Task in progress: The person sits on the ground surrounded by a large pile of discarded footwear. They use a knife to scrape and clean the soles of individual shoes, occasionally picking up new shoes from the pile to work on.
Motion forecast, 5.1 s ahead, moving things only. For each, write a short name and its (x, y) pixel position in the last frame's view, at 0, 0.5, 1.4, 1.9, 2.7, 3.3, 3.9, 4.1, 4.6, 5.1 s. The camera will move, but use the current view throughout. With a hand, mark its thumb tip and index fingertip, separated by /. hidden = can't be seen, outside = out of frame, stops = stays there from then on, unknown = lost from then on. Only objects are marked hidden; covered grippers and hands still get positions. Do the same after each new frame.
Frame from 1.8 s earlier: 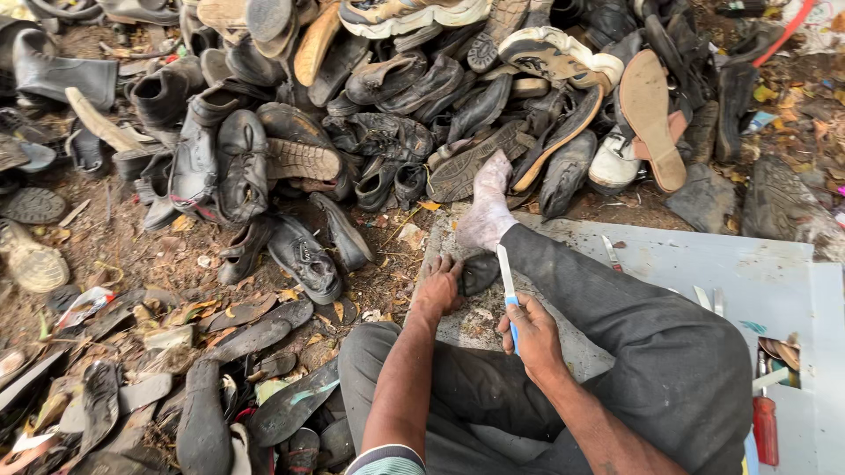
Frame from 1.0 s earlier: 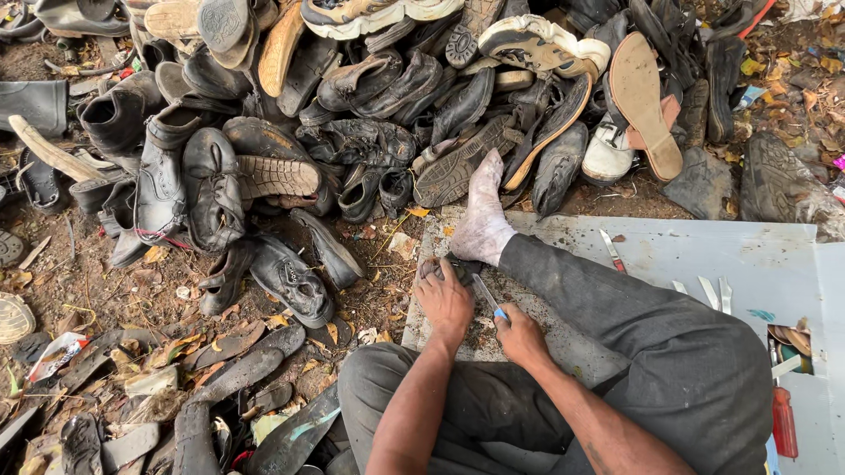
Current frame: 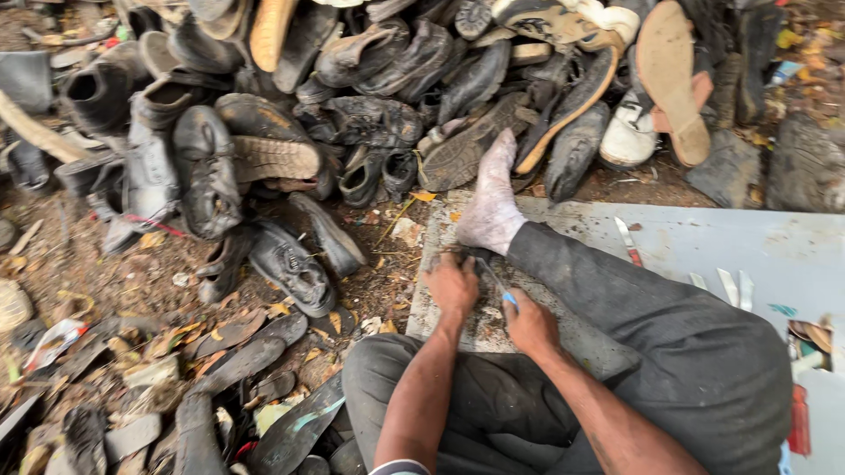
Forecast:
knife with blue handle: (503, 290) (473, 260) (481, 278) (476, 281) (486, 318) (491, 339) (484, 346) (490, 314) (508, 327) (517, 304)
small worn black shoe: (465, 264) (465, 268) (459, 278) (462, 269) (475, 277) (479, 280) (485, 287) (489, 281) (495, 283) (469, 289)
left hand: (469, 255)/(459, 257) (466, 257)/(459, 266) (453, 254)/(449, 264) (452, 255)/(447, 265) (468, 261)/(460, 270) (469, 262)/(468, 266) (467, 260)/(469, 268) (472, 262)/(474, 268) (481, 303)/(489, 292) (508, 303)/(496, 300)
right hand: (507, 303)/(510, 294) (489, 275)/(490, 278) (486, 279)/(486, 283) (479, 295)/(477, 304) (483, 333)/(481, 338) (484, 337)/(485, 341) (477, 347)/(478, 346) (489, 338)/(488, 333) (507, 333)/(506, 337) (520, 312)/(523, 310)

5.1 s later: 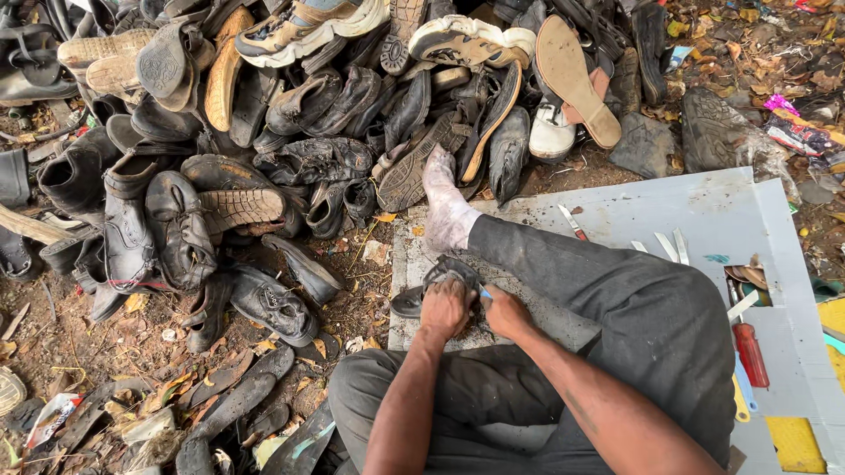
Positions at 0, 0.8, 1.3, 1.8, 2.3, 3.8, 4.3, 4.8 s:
knife with blue handle: (483, 293) (472, 320) (471, 285) (470, 291) (468, 292) (463, 335) (468, 329) (486, 322)
small worn black shoe: (436, 286) (436, 282) (446, 278) (440, 283) (438, 268) (431, 282) (436, 279) (447, 278)
left hand: (473, 292)/(462, 292) (455, 263)/(450, 272) (445, 255)/(450, 259) (436, 259)/(443, 267) (420, 257)/(426, 264) (442, 262)/(433, 279) (458, 267)/(445, 287) (481, 282)/(458, 290)
right hand: (486, 300)/(490, 298) (476, 326)/(475, 325) (480, 293)/(477, 284) (473, 295)/(471, 285) (473, 306)/(476, 304) (464, 339)/(465, 346) (468, 338)/(466, 341) (482, 329)/(486, 334)

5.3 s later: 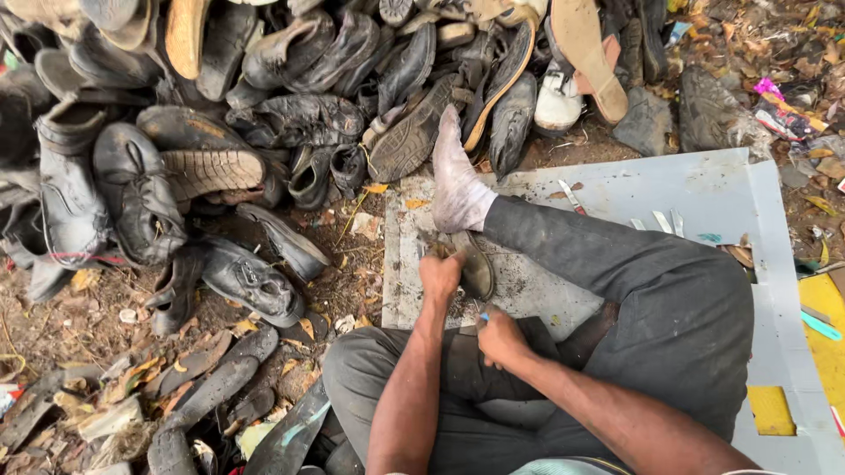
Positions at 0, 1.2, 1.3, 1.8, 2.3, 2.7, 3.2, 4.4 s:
knife with blue handle: (482, 317) hidden hidden hidden (512, 307) (517, 299) (496, 267) (460, 259)
small worn black shoe: (441, 257) (409, 271) (410, 275) (382, 296) (431, 233) (288, 271) hidden hidden
black leather shoe: (287, 241) (287, 241) (287, 241) (287, 241) (287, 241) (287, 241) (287, 241) (257, 223)
left hand: (458, 251)/(447, 251) (436, 286)/(426, 287) (435, 288)/(427, 288) (417, 303)/(408, 304) (450, 239)/(447, 251) (308, 294)/(301, 293) outside (286, 222)/(267, 249)
right hand: (477, 321)/(478, 325) (468, 276)/(455, 259) (477, 299)/(464, 284) (503, 322)/(481, 306) (524, 315)/(506, 304) (520, 305)/(516, 298) (491, 283)/(505, 275) (460, 276)/(463, 278)

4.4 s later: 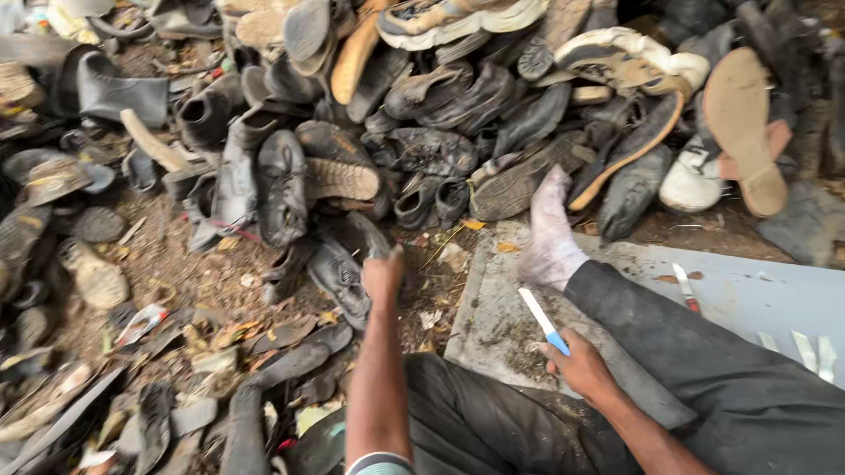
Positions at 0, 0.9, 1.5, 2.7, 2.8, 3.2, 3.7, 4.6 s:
knife with blue handle: (549, 331) (555, 334) (547, 334) (521, 331) (518, 345) (517, 351) (515, 363) (510, 385)
black leather shoe: (376, 245) (488, 313) (497, 305) (497, 297) (497, 298) (495, 299) (496, 308) (499, 314)
left hand: (399, 248)/(378, 267) (480, 319)/(475, 323) (499, 323)/(484, 323) (502, 310)/(489, 312) (503, 311)/(490, 311) (504, 308)/(490, 308) (506, 316)/(494, 314) (495, 327)/(490, 333)
right hand: (544, 348)/(548, 350) (563, 352)/(567, 348) (555, 348)/(557, 348) (523, 334)/(522, 340) (526, 350)/(524, 355) (517, 354)/(515, 362) (522, 351)/(513, 354) (513, 393)/(511, 395)

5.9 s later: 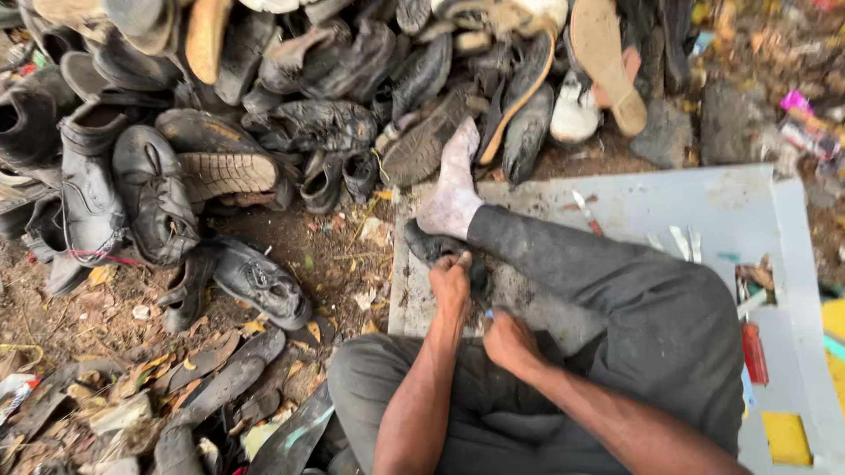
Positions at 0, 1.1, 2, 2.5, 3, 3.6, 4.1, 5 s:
knife with blue handle: (487, 313) hidden (467, 275) (471, 291) (460, 281) (459, 330) (472, 304) (488, 357)
black leather shoe: (445, 255) (450, 245) (435, 279) (436, 274) (433, 272) (421, 269) (443, 253) (447, 264)
left hand: (466, 255)/(465, 262) (457, 226)/(457, 223) (455, 268)/(445, 270) (448, 257)/(440, 266) (442, 261)/(432, 269) (413, 260)/(422, 269) (458, 272)/(421, 262) (457, 255)/(432, 266)
right hand: (494, 327)/(494, 326) (454, 299)/(450, 305) (468, 280)/(474, 283) (475, 301)/(476, 300) (468, 302)/(465, 293) (467, 333)/(469, 331) (472, 309)/(475, 306) (488, 363)/(491, 367)

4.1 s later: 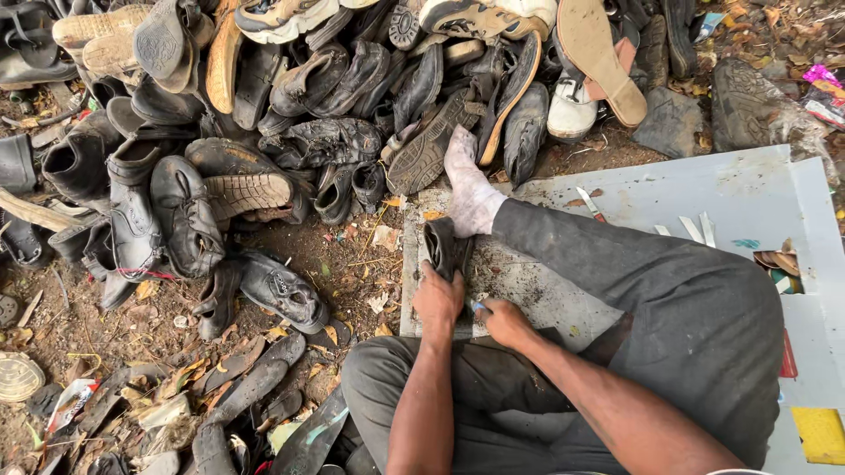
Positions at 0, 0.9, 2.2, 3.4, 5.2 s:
knife with blue handle: (477, 306) (492, 357) (498, 345) hidden (518, 280)
black leather shoe: (445, 257) (449, 267) (444, 277) (443, 339) hidden
left hand: (460, 275)/(425, 267) (458, 259)/(436, 270) (443, 275)/(454, 281) (468, 355)/(455, 346) (250, 275)/(237, 298)
right hand: (477, 311)/(481, 308) (492, 363)/(496, 367) (498, 361)/(507, 365) (510, 326)/(511, 324) (533, 288)/(527, 274)

